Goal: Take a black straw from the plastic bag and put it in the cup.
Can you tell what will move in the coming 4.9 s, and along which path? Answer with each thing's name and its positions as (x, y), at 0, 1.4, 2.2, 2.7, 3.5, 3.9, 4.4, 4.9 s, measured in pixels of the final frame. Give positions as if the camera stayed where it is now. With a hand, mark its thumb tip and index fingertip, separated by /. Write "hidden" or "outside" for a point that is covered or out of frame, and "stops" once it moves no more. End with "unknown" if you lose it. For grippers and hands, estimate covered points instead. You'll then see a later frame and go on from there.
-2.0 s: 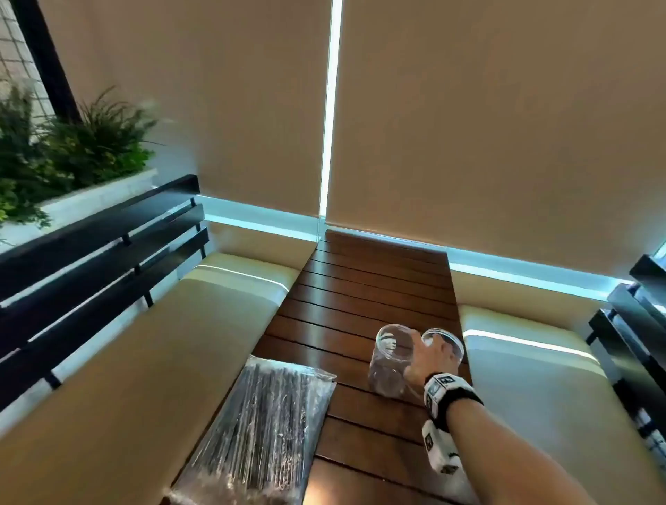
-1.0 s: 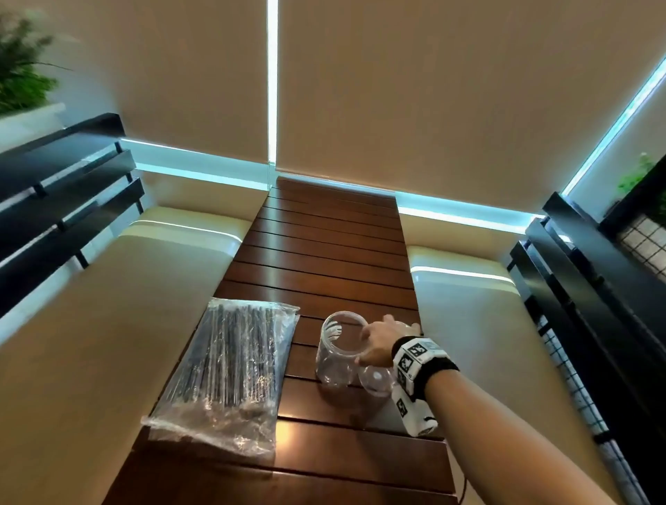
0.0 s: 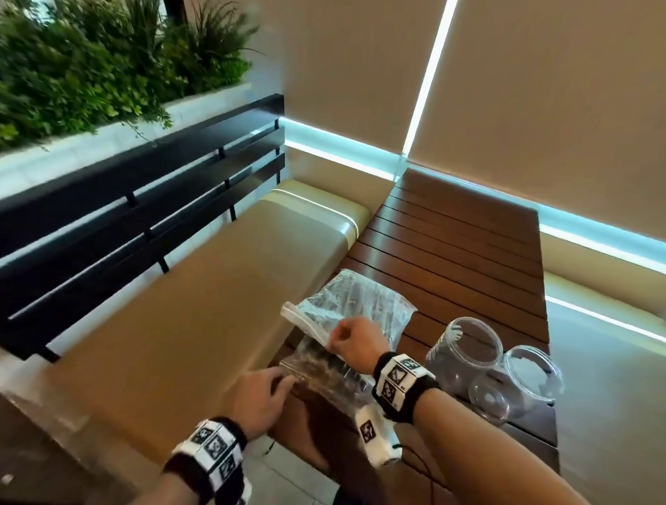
plastic bag of black straws: (349, 318) (366, 330) (364, 320) (364, 310) (383, 293) (395, 304) (399, 292) (399, 292)
bunch of black straws: hidden hidden hidden hidden (448, 302) (535, 263) (540, 261) outside
left hand: (297, 376)/(289, 395) (354, 312)/(349, 306) (359, 308)/(367, 310) (353, 303)/(364, 300) (375, 291)/(376, 291) (401, 328)/(388, 309) (512, 242)/(503, 264) (588, 276)/(597, 293)
right hand: (334, 342)/(332, 347) (383, 292)/(386, 295) (371, 334)/(370, 328) (371, 330)/(365, 322) (455, 348)/(456, 335) (505, 313)/(516, 326) (451, 314)/(468, 313) (561, 253)/(570, 262)

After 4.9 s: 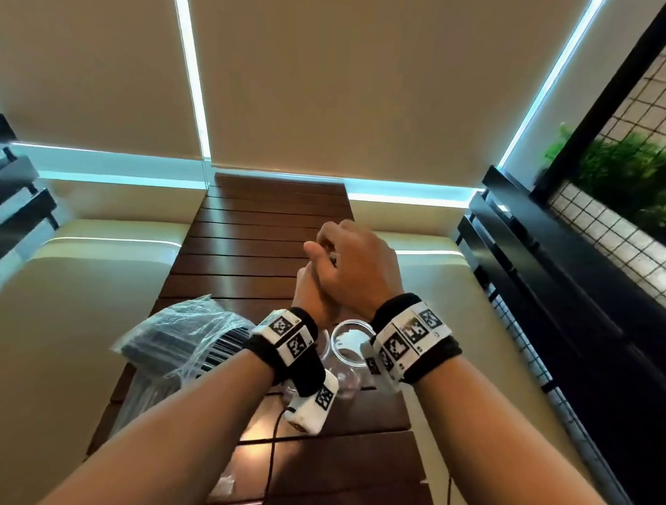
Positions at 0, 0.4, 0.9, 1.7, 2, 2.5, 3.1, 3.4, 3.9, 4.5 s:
small transparent cup: (349, 357) (349, 357) (349, 357) (304, 383) (301, 375) stops
plastic bag of black straws: (187, 342) (187, 342) (187, 342) (187, 342) (176, 347) (178, 344) (175, 344) (177, 339) (176, 350) (199, 355)
bunch of black straws: (332, 257) (380, 275) (339, 353) (304, 360) (271, 355) stops
bunch of black straws: hidden hidden hidden hidden hidden hidden hidden hidden (219, 338) (293, 274)
left hand: (341, 254)/(352, 267) (358, 324)/(341, 276) (297, 345)/(305, 349) (299, 338)/(288, 345) (235, 350)/(220, 319) (188, 355)/(203, 338) (191, 339)/(208, 323) (195, 333)/(211, 318) (198, 321)/(207, 316) (250, 334)/(228, 283)
right hand: (306, 245)/(320, 249) (384, 227)/(391, 236) (333, 322)/(344, 326) (303, 331)/(320, 322) (249, 336)/(255, 337) (201, 377)/(202, 351) (205, 375)/(209, 365) (216, 371)/(221, 354) (221, 348)/(237, 342) (321, 297)/(339, 304)

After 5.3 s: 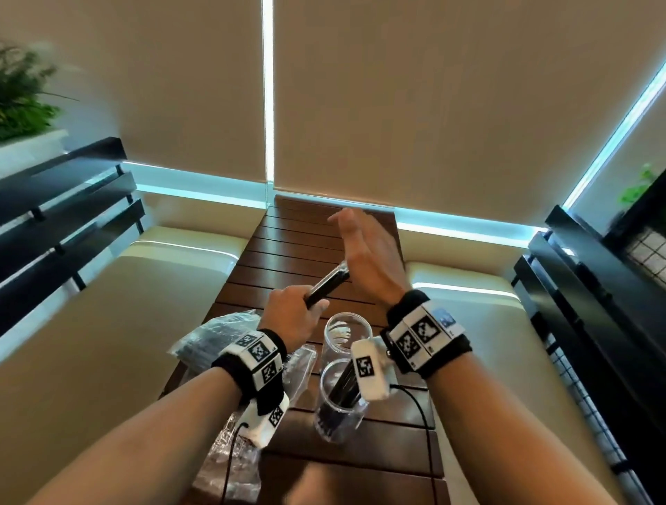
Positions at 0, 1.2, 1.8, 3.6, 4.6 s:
bunch of black straws: (317, 292) (370, 282) (347, 359) hidden hidden
left hand: (329, 299)/(311, 314) (350, 342)/(335, 316) (339, 330)/(341, 321) (234, 341)/(242, 342) (255, 332)/(267, 316)
right hand: (348, 209)/(332, 230) (354, 259)/(356, 277) (329, 351)/(341, 363) (252, 381)/(252, 373) (311, 348)/(314, 353)

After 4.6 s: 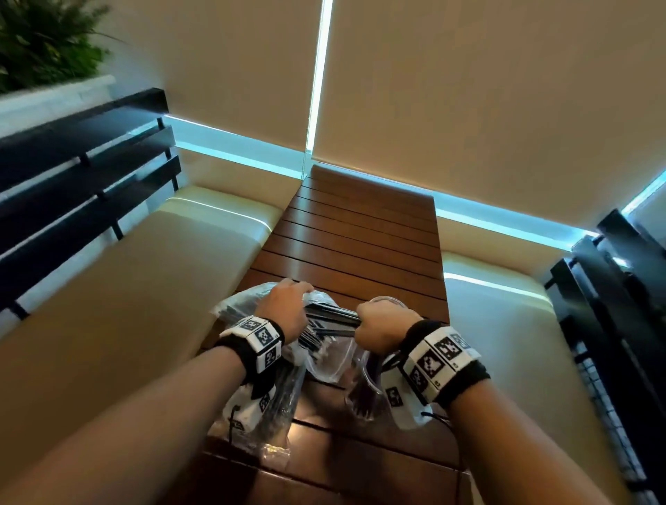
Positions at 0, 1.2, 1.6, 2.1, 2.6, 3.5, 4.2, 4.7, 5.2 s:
bunch of black straws: (335, 318) (366, 257) (374, 278) (433, 300) (400, 344) (388, 359) hidden hidden hidden
left hand: (300, 305)/(312, 290) (378, 267)/(366, 277) (378, 282)/(378, 290) (409, 356)/(399, 304) (379, 337)/(384, 317) (392, 326)/(401, 325) (348, 364)/(331, 320) (305, 322)/(307, 316) (288, 320)/(294, 314)
right hand: (361, 330)/(363, 335) (431, 177)/(408, 179) (368, 229)/(378, 219) (429, 267)/(431, 288) (383, 325)/(396, 334) (388, 337)/(387, 314) (369, 328)/(372, 316) (304, 342)/(301, 337) (283, 355)/(287, 343)

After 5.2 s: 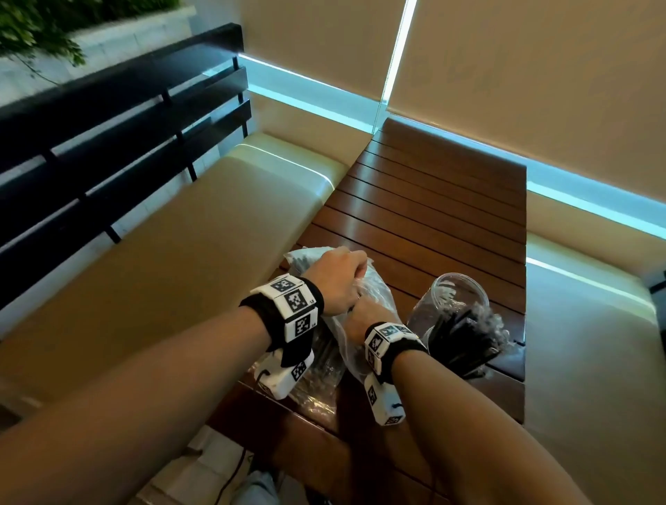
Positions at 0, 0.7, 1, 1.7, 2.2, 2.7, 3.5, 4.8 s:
small transparent cup: (453, 356) (453, 356) (453, 356) (453, 356) (453, 356) (453, 356) (440, 381) (448, 375)
plastic bag of black straws: (349, 292) (347, 293) (350, 295) (378, 310) stops
bunch of black straws: hidden hidden (364, 297) (453, 232) (479, 207) (468, 271) (455, 347) hidden
left hand: (350, 283)/(358, 278) (360, 278)/(358, 272) (354, 268)/(356, 268) (483, 285)/(476, 260) (523, 208)/(492, 244) (533, 289)/(527, 296) (428, 341)/(429, 332) (399, 321)/(404, 282)
right hand: (338, 317)/(343, 305) (356, 312)/(359, 303) (367, 306)/(374, 305) (469, 278)/(480, 284) (580, 198)/(564, 194) (533, 224)/(549, 258) (451, 313)/(458, 312) (435, 296)/(437, 305)

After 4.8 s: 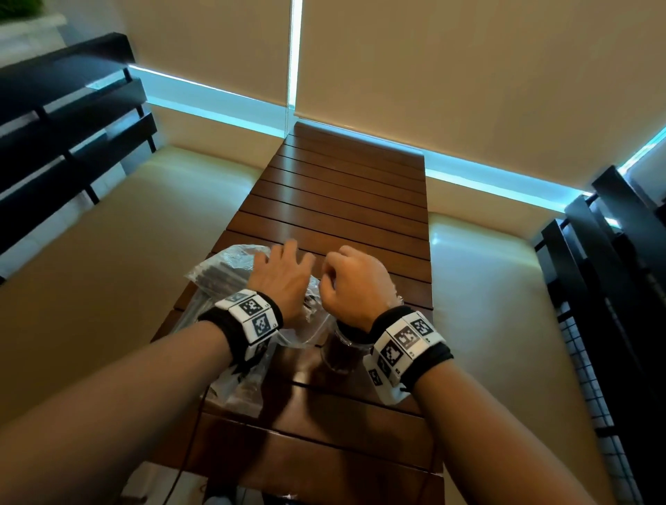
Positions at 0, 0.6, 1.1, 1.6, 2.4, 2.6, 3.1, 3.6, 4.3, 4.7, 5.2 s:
plastic bag of black straws: (255, 286) (255, 285) (235, 276) (253, 268) (233, 313) stops
bunch of black straws: hidden hidden hidden (294, 260) (329, 202) (313, 199) (354, 241) (393, 243) (376, 288) (365, 298) hidden
left hand: (305, 304)/(305, 267) (270, 268)/(269, 259) (254, 255)/(258, 250) (266, 249)/(272, 239) (368, 229)/(363, 224) (341, 174)/(342, 210) (363, 249)/(357, 261) (370, 291)/(368, 248) (342, 346)/(344, 323) (345, 329)/(341, 326) (353, 339)/(342, 298)
right hand: (324, 273)/(329, 281) (271, 314)/(283, 307) (271, 311)/(283, 294) (317, 277)/(325, 281) (351, 265)/(357, 265) (312, 287)/(323, 253) (364, 175)/(366, 209) (388, 207)/(388, 227) (370, 261)/(376, 274) (345, 272)/(386, 236) (347, 265)/(357, 244)

